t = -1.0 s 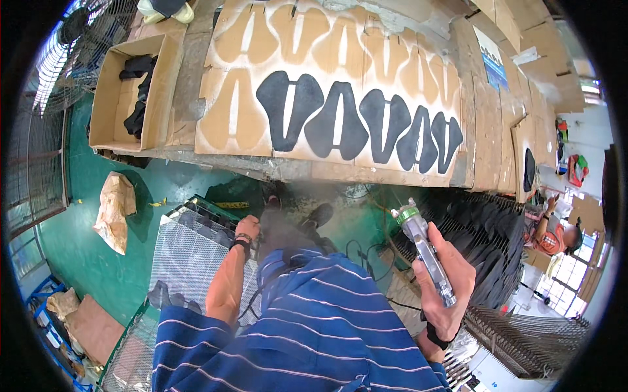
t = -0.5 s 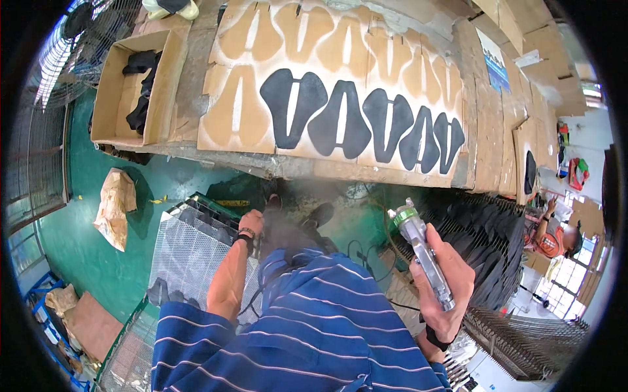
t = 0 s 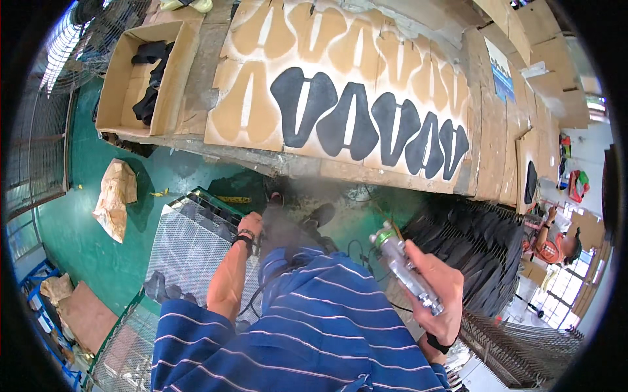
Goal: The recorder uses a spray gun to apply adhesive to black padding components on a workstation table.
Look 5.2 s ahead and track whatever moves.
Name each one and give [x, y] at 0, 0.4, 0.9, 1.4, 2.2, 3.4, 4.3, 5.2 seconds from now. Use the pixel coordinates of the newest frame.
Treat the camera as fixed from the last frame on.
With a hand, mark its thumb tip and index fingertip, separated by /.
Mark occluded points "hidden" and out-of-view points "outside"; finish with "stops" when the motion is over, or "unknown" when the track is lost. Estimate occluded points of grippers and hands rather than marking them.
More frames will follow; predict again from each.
metal spray gun with green collar: [403, 267] [418, 246] [423, 258] [413, 277] [405, 245] [387, 210] [336, 199] [332, 184]
left hand: [263, 220]/[260, 218] [262, 217]/[260, 215] [264, 218]/[261, 216] [266, 219]/[264, 219] [242, 191]/[241, 190] [215, 206]/[213, 202] [180, 94]/[173, 87] [114, 73]/[123, 63]
right hand: [409, 288]/[412, 243] [412, 265]/[426, 222] [412, 288]/[425, 242] [420, 307]/[421, 256] [395, 265]/[411, 231] [385, 224]/[390, 198] [329, 213]/[341, 188] [334, 193]/[333, 184]

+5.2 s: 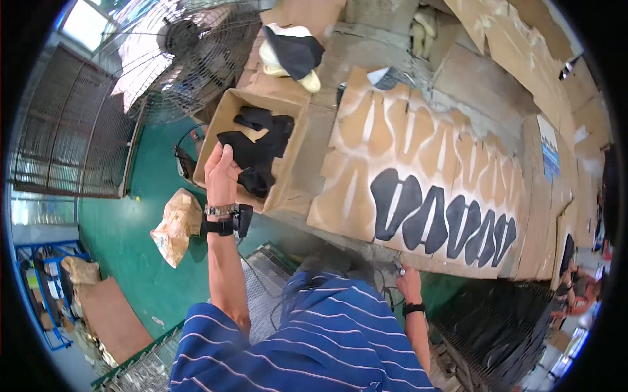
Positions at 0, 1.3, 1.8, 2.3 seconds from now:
black slotted saddle pad: [249, 150] [347, 165] [341, 191] [346, 189]
left hand: [230, 145]/[238, 135] [333, 170]/[344, 167] [331, 205]/[329, 205] [338, 207]/[340, 204]

